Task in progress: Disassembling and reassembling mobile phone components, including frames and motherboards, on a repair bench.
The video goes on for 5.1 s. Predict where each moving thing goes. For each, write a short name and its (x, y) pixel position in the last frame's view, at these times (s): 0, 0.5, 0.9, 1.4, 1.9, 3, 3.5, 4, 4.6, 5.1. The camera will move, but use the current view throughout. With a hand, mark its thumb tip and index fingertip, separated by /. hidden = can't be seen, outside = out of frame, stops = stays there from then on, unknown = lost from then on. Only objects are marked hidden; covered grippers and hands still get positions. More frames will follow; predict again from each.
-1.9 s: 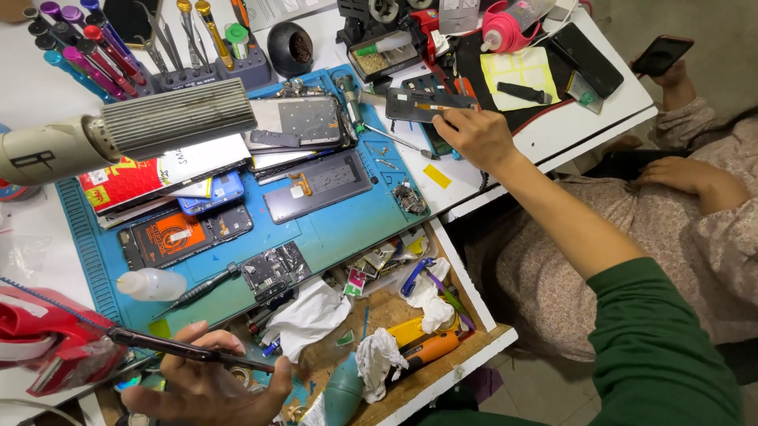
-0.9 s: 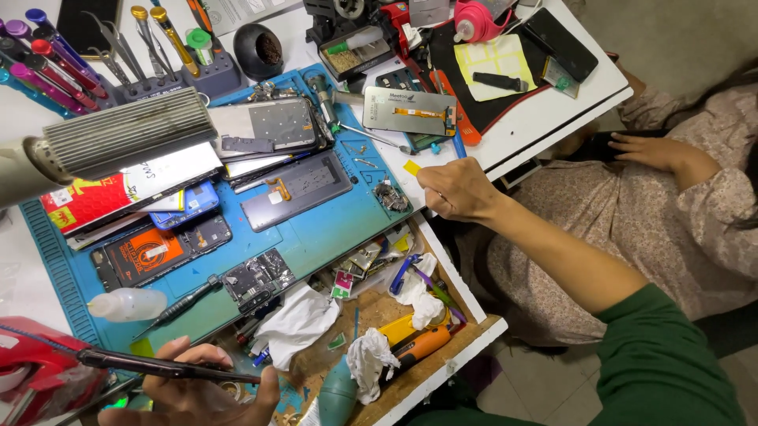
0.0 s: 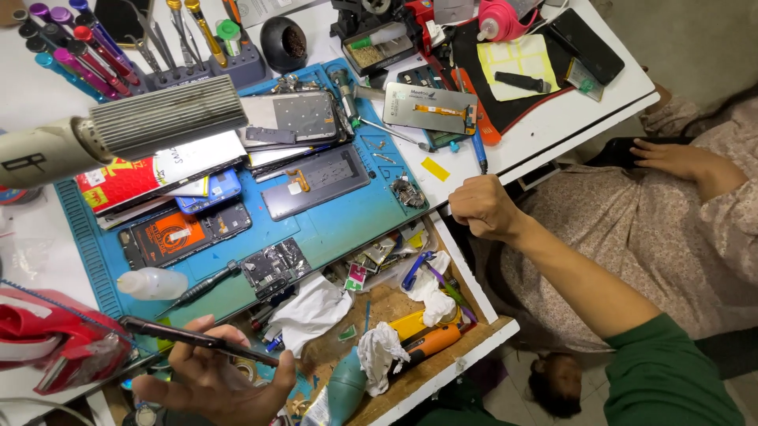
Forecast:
phone display panel with orange flex cable: (430, 109) (430, 109) (417, 100) (482, 65) (455, 87) (457, 84) (424, 80) (426, 87) (432, 106) (432, 106)
phone body with exposed metal frame: (199, 340) (216, 328) (198, 336) (202, 340) (201, 339) (201, 341) (203, 342) (201, 341) (206, 339) (209, 343)
left hand: (287, 345)/(151, 369) (296, 345)/(160, 370) (284, 347)/(140, 368) (286, 347)/(149, 371) (285, 349)/(145, 377) (291, 350)/(193, 337) (292, 353)/(194, 333) (291, 350)/(172, 341) (297, 351)/(199, 333) (296, 353)/(191, 344)
right hand: (468, 213)/(474, 222) (441, 178)/(448, 166) (419, 111)/(424, 91) (504, 53)/(466, 56) (473, 83)/(442, 79) (470, 81)/(455, 75) (438, 102)/(443, 78) (412, 91)/(435, 74) (463, 153)/(431, 148) (460, 167)/(434, 146)

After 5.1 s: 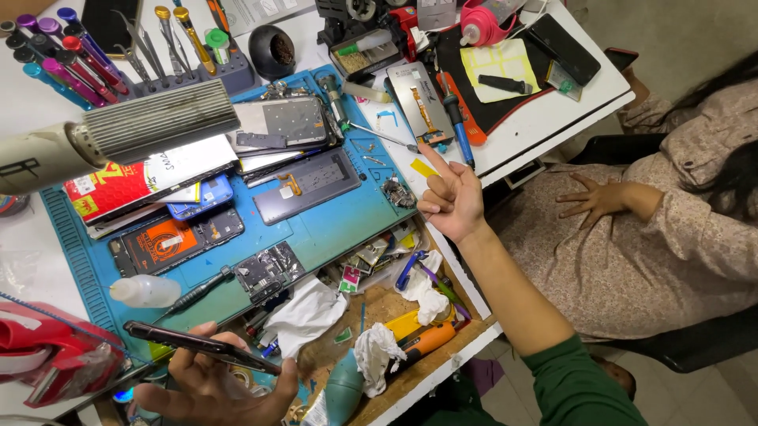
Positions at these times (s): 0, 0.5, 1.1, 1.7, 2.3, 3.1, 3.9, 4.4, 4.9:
phone body with exposed metal frame: (203, 347) (243, 301) (276, 309) (302, 325) (350, 239) (329, 248) (375, 192) (379, 197) (383, 198)
crumpled white tissue: (377, 354) (377, 354) (377, 354) (377, 354) (377, 354) (377, 354) (377, 354) (377, 354) (391, 343)
left hand: (291, 354)/(185, 348) (304, 342)/(170, 318) (253, 371)/(284, 288) (254, 364)/(295, 304) (320, 364)/(258, 280) (339, 338)/(230, 287) (227, 383)/(245, 420) (288, 417)/(301, 417) (405, 378)/(411, 363)
right hand: (448, 167)/(422, 147) (400, 209)/(415, 223) (340, 292)/(278, 276) (344, 332)/(244, 295) (391, 243)/(310, 220) (328, 279)/(289, 230) (391, 198)/(339, 180) (409, 200)/(332, 185) (414, 198)/(338, 183)

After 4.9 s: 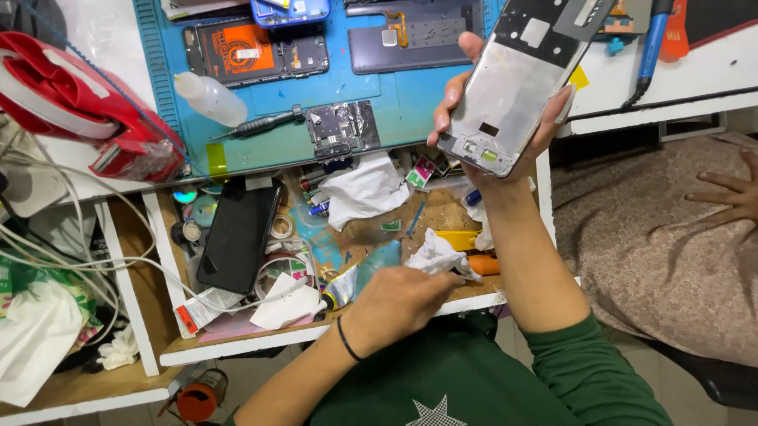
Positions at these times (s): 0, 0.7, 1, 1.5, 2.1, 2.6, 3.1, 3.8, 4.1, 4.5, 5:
phone body with exposed metal frame: (521, 80) (526, 77) (544, 78) (558, 76) (541, 80) (561, 73) (566, 76) (533, 95) (523, 111) (521, 111) (516, 111)
orange and black rotary tool: (480, 266) (480, 266) (472, 272) (442, 310) (373, 328) (374, 293) (369, 280) (354, 201) (368, 177) (360, 172) (352, 158)
crumpled white tissue: (439, 254) (457, 230) (452, 229) (459, 237) stops
left hand: (443, 293)/(456, 282) (456, 263)/(457, 260) (455, 287)/(457, 262) (448, 335)/(454, 300) (321, 362)/(353, 323) (372, 344)/(381, 329) (377, 307)/(389, 286) (416, 224)/(382, 194) (426, 194)/(390, 175) (415, 185)/(379, 162) (406, 172)/(381, 137)
right hand: (570, 94)/(465, 40) (578, 95)/(466, 42) (588, 107)/(481, 39) (585, 108)/(495, 33) (579, 101)/(490, 40) (632, 81)/(536, 26) (639, 80)/(541, 22) (599, 126)/(479, 68) (558, 165)/(454, 89) (553, 164)/(450, 85) (549, 155)/(446, 80)

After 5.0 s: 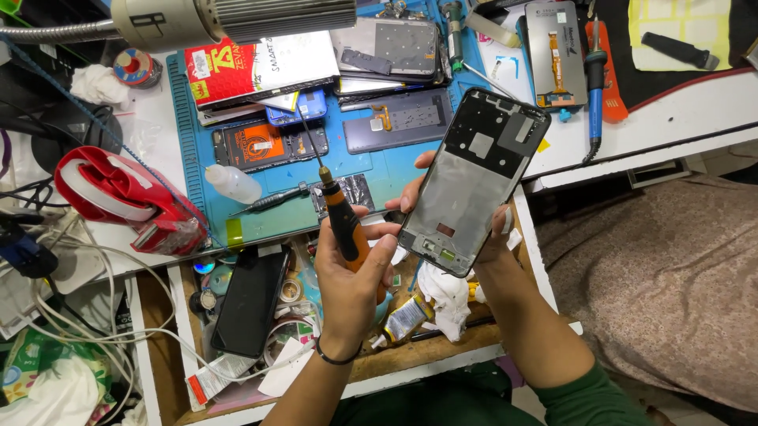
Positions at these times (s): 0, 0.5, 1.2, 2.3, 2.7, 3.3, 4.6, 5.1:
phone body with exposed metal frame: (475, 181) (484, 180) (466, 170) (474, 167) (490, 163) (494, 160) (496, 158) (500, 157)
orange and black rotary tool: (343, 228) (350, 225) (415, 247) (415, 230) (432, 307) (490, 292) (507, 300) (506, 300)
left hand: (390, 236)/(367, 209) (402, 237)/(370, 208) (453, 248)/(425, 229) (448, 233)/(428, 212) (446, 283)/(429, 281) (457, 265)/(455, 283) (470, 275)/(472, 293) (468, 278)/(470, 295)
right hand: (504, 214)/(418, 161) (520, 225)/(426, 158) (515, 165)/(430, 145) (520, 163)/(433, 139) (551, 162)/(460, 135) (549, 153)/(460, 134) stops

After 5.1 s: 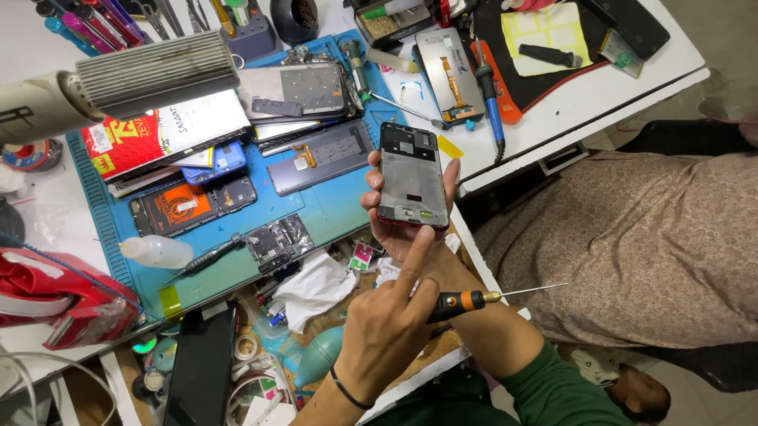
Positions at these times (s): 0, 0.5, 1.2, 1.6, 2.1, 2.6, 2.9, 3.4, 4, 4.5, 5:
phone body with exposed metal frame: (412, 174) (411, 174) (412, 170) (412, 169) (395, 189) (395, 190) (399, 186) (388, 188) stops
orange and black rotary tool: (445, 305) (443, 307) (442, 306) (438, 308) (293, 268) (301, 267) (302, 275) (265, 336) (275, 334) (283, 314) (271, 312)
left hand: (408, 292)/(413, 309) (407, 294)/(411, 311) (409, 292)/(410, 312) (402, 297)/(406, 311) (342, 261)/(317, 252) (347, 251)/(324, 256) (346, 259)/(320, 251) (285, 340)/(265, 299) (316, 374)/(278, 316) (333, 351)/(252, 293) (321, 343)/(253, 292)
right hand: (457, 163)/(376, 158) (456, 164)/(374, 158) (460, 161)/(372, 153) (460, 162)/(376, 151) (450, 191)/(345, 173) (432, 192)/(347, 172) (436, 195)/(350, 168) (419, 183)/(342, 177) (424, 184)/(340, 179) (424, 180)/(342, 176) (424, 177)/(341, 177)

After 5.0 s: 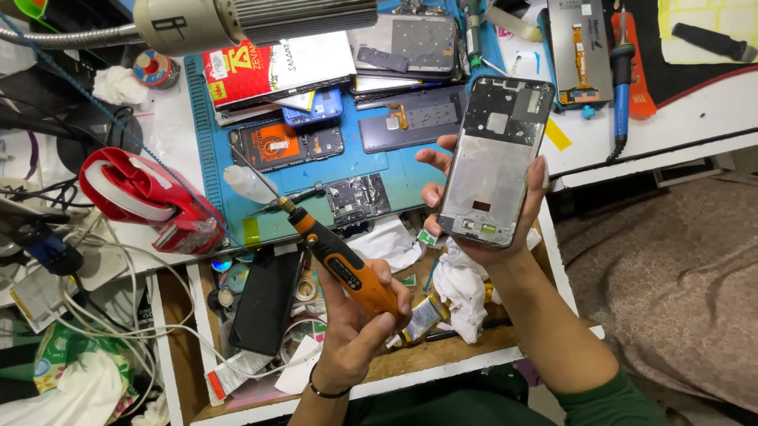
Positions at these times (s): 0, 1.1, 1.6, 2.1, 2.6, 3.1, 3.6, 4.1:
phone body with exposed metal frame: (495, 161) (492, 164) (491, 165) (482, 153) (447, 188) (429, 197) (443, 183) (439, 185)
orange and black rotary tool: (346, 267) (348, 263) (365, 266) (301, 295) (287, 306) (291, 304) stops
left hand: (388, 309)/(334, 244) (388, 304)/(333, 241) (384, 293)/(365, 242) (310, 288)/(318, 278) (300, 294)/(308, 285) (304, 292)/(312, 289) stops
right hand: (541, 161)/(443, 145) (535, 164)/(439, 149) (535, 164)/(438, 151) (472, 212)/(469, 147) (446, 224)/(454, 158) (423, 232)/(447, 172) (440, 218)/(453, 155) (431, 228)/(449, 151)

